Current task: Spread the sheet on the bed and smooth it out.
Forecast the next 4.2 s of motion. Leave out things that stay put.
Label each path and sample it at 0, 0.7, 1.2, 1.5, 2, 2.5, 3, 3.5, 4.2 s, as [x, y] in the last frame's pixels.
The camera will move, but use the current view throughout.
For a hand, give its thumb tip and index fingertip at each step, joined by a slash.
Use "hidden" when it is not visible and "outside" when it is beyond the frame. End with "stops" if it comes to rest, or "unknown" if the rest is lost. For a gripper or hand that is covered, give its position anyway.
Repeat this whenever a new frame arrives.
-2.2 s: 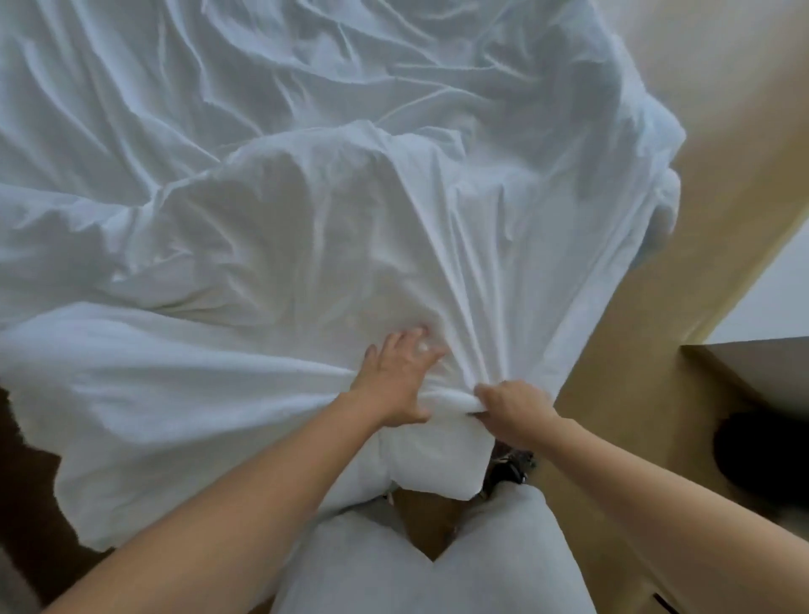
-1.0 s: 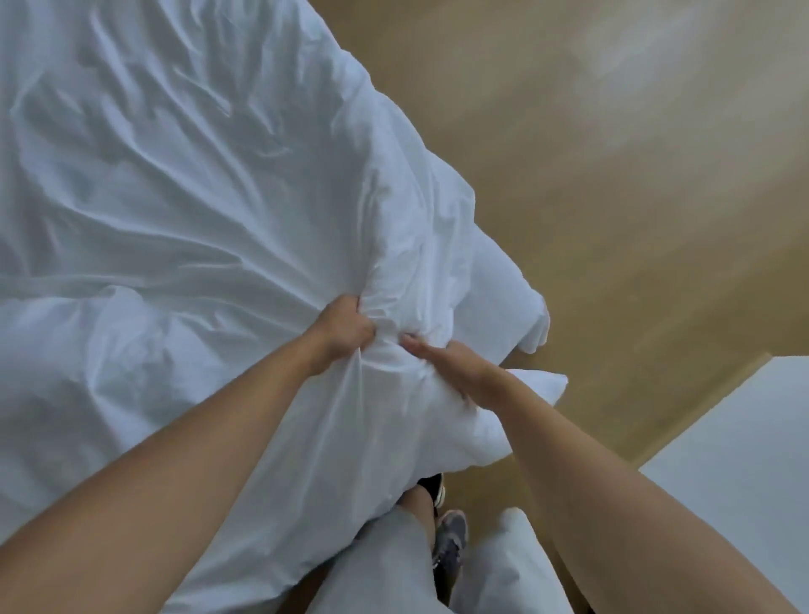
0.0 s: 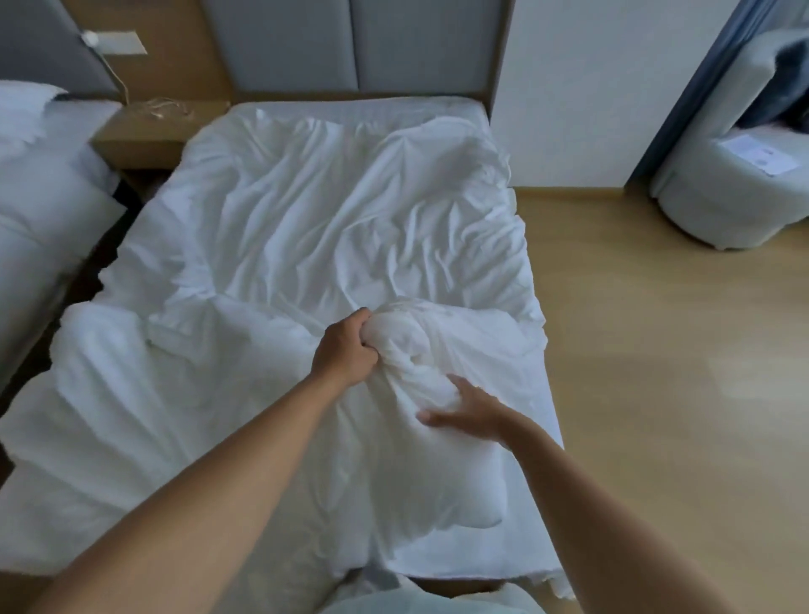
white duvet in white cover: [310, 310] [274, 279] [295, 267] [301, 261] [313, 264] [312, 273] [304, 258] [298, 262] [311, 255]
left hand: [364, 350]/[372, 338] [308, 317]/[320, 312] [294, 335]/[292, 316] [309, 344]/[311, 319] [304, 359]/[308, 338] [320, 355]/[320, 339] [394, 361]/[397, 347] [411, 307]/[420, 321] [386, 332]/[386, 302]
right hand: [414, 416]/[441, 383] [343, 387]/[363, 384] [308, 343]/[297, 347] [308, 344]/[306, 329] [348, 340]/[364, 339] [389, 340]/[384, 337] [426, 346]/[422, 337] [430, 340]/[452, 331] [407, 346]/[407, 335]

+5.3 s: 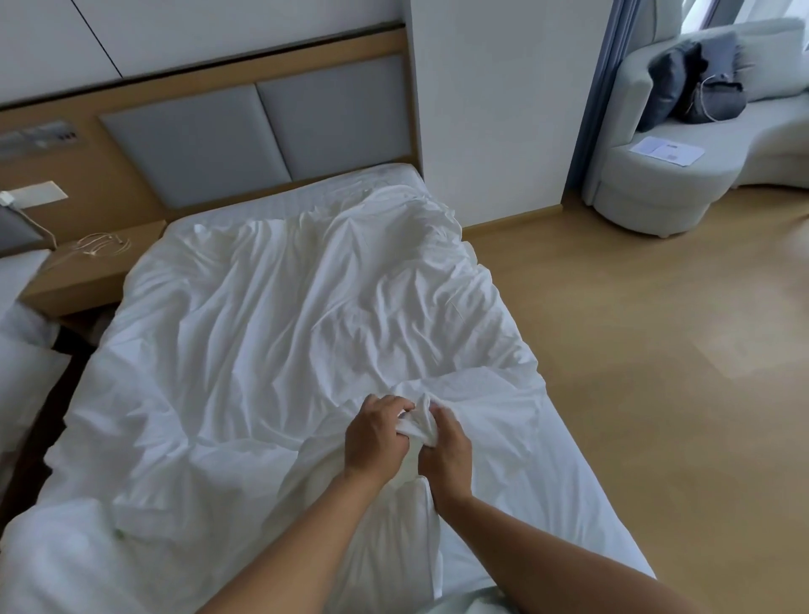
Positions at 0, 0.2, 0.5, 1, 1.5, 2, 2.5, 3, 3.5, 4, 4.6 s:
white duvet in white cover: [291, 386] [289, 386] [287, 388] [283, 394] [284, 392] [281, 386] [274, 390] [268, 388] [268, 388] [268, 386] [272, 376]
left hand: [396, 426]/[410, 406] [388, 429]/[399, 417] [380, 438]/[396, 422] [424, 464]/[415, 458] [417, 437]/[407, 446] [408, 429]/[412, 425] [430, 448]/[422, 442] [394, 446]/[403, 435] [415, 453]/[414, 451] [434, 431]/[431, 424] [416, 429]/[411, 426]
right hand: [419, 445]/[415, 412] [416, 443]/[416, 411] [402, 447]/[404, 425] [431, 449]/[432, 437] [431, 438]/[441, 421] [434, 439]/[441, 432] [452, 443]/[448, 449] [438, 461]/[440, 451] [445, 448]/[445, 448] [449, 463]/[433, 438] [435, 446]/[444, 428]

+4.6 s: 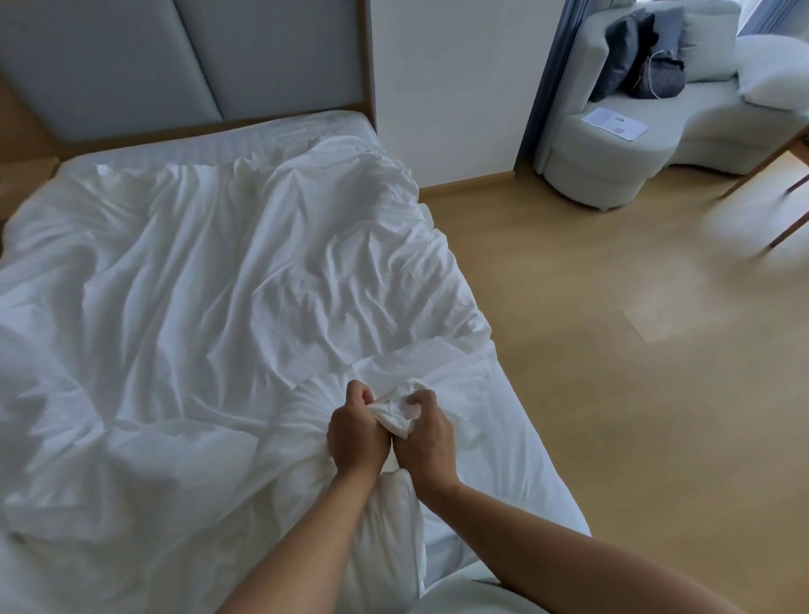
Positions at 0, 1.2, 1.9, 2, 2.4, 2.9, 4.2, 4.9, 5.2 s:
white duvet in white cover: [202, 354] [202, 359] [211, 359] [214, 356] [228, 347] [270, 344] [299, 338] [281, 352] [275, 353]
left hand: [374, 407]/[369, 405] [383, 409]/[385, 406] [411, 414]/[407, 411] [410, 411]/[402, 412] [380, 400]/[383, 393] [415, 420]/[407, 399] [396, 395]/[380, 393] [391, 404]/[374, 387] [431, 517]/[408, 472]
right hand: [395, 425]/[404, 406] [410, 424]/[413, 431] [426, 421]/[429, 424] [423, 422]/[424, 428] [413, 424]/[418, 417] [431, 410]/[433, 414] [409, 402]/[407, 402] [401, 402]/[394, 391] [398, 396]/[393, 393]

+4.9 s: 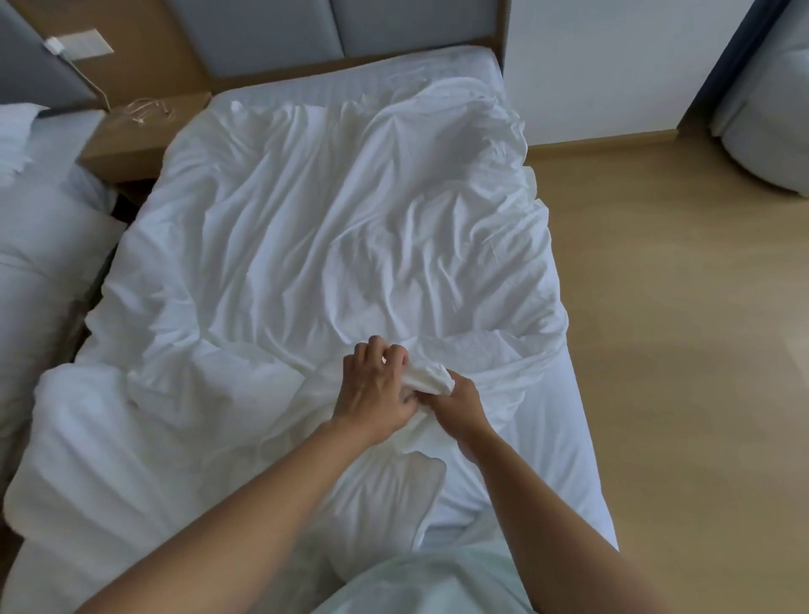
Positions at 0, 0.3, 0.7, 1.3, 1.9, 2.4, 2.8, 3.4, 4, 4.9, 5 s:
white duvet in white cover: [310, 317] [304, 316] [286, 325] [274, 332] [275, 328] [269, 331] [269, 330] [269, 331] [208, 364] [329, 423] [341, 416]
left hand: [409, 394]/[396, 371] [413, 522]/[411, 465] [394, 399]/[388, 412] [413, 409]/[417, 407] [418, 407]/[414, 412] [417, 409]/[418, 403] [413, 397]/[417, 388] [400, 372]/[401, 396] [366, 458]/[368, 468] outside outside
right hand: [419, 394]/[415, 382] [417, 388]/[414, 383] [422, 402]/[413, 392] [425, 427]/[408, 404] [422, 399]/[431, 390] [410, 387]/[442, 353] [419, 383]/[436, 381] [431, 380]/[438, 383] [518, 376]/[524, 377] outside outside

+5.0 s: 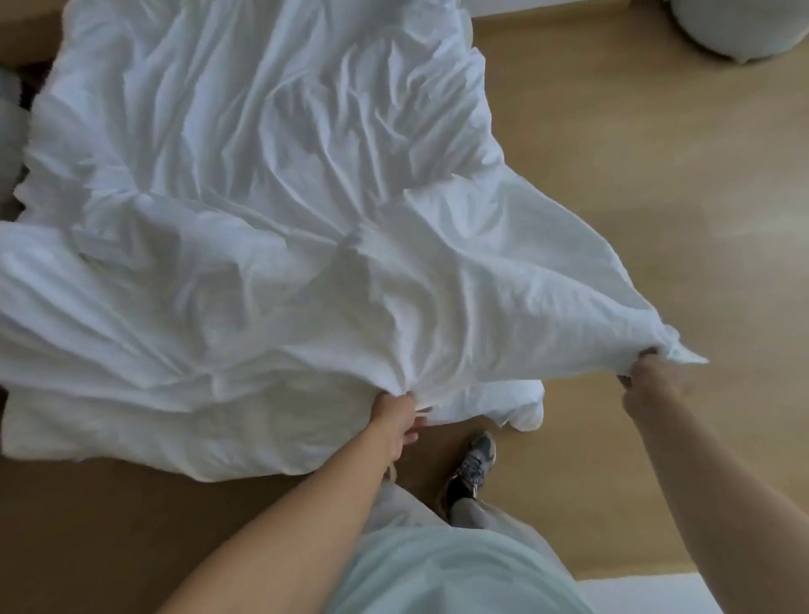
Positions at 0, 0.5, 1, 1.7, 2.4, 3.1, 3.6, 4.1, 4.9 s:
white duvet in white cover: [272, 196] [297, 229] [261, 254] [257, 249] [215, 173] [248, 202] [221, 174] [19, 104] outside
left hand: [409, 396]/[416, 398] [400, 444]/[399, 449] [287, 470]/[291, 470] [209, 399]/[216, 401] [179, 258]/[203, 296] [205, 299]/[224, 301] [152, 296]/[169, 290] outside [36, 268]/[61, 253]
right hand: [634, 347]/[642, 346] [554, 359]/[549, 385] [444, 429]/[446, 441] [396, 367]/[397, 378] [327, 197]/[338, 219] [340, 261]/[364, 295] [353, 275]/[366, 297] [255, 234]/[241, 219] [219, 237]/[242, 261]

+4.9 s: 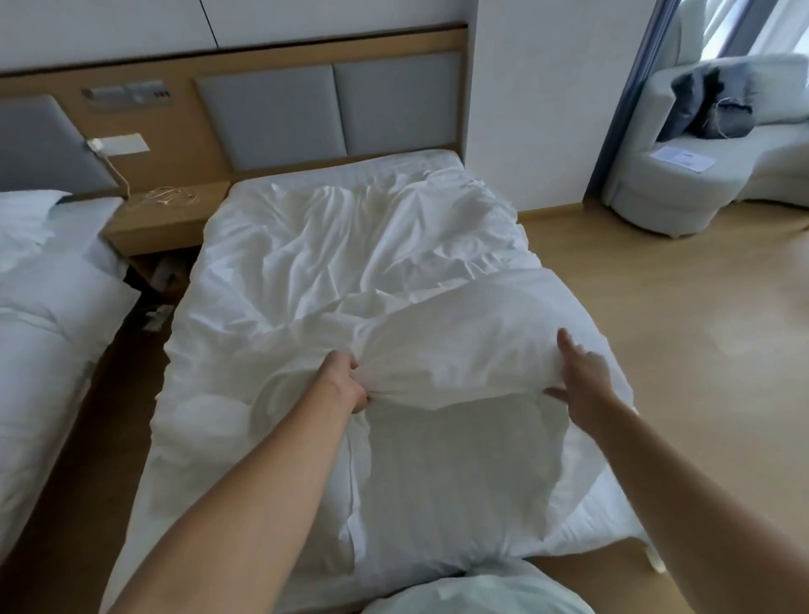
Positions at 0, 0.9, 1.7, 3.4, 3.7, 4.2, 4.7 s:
white duvet in white cover: [367, 310] [357, 308] [365, 297] [279, 119] [293, 316] [246, 436] [277, 451]
left hand: [361, 372]/[370, 361] [323, 348]/[364, 351] [294, 377]/[291, 376] [100, 170]/[65, 167] [144, 458]/[123, 477] [117, 560]/[157, 542] [215, 585]/[216, 587]
right hand: [558, 327]/[553, 348] [453, 352]/[451, 356] [444, 347]/[429, 361] unknown

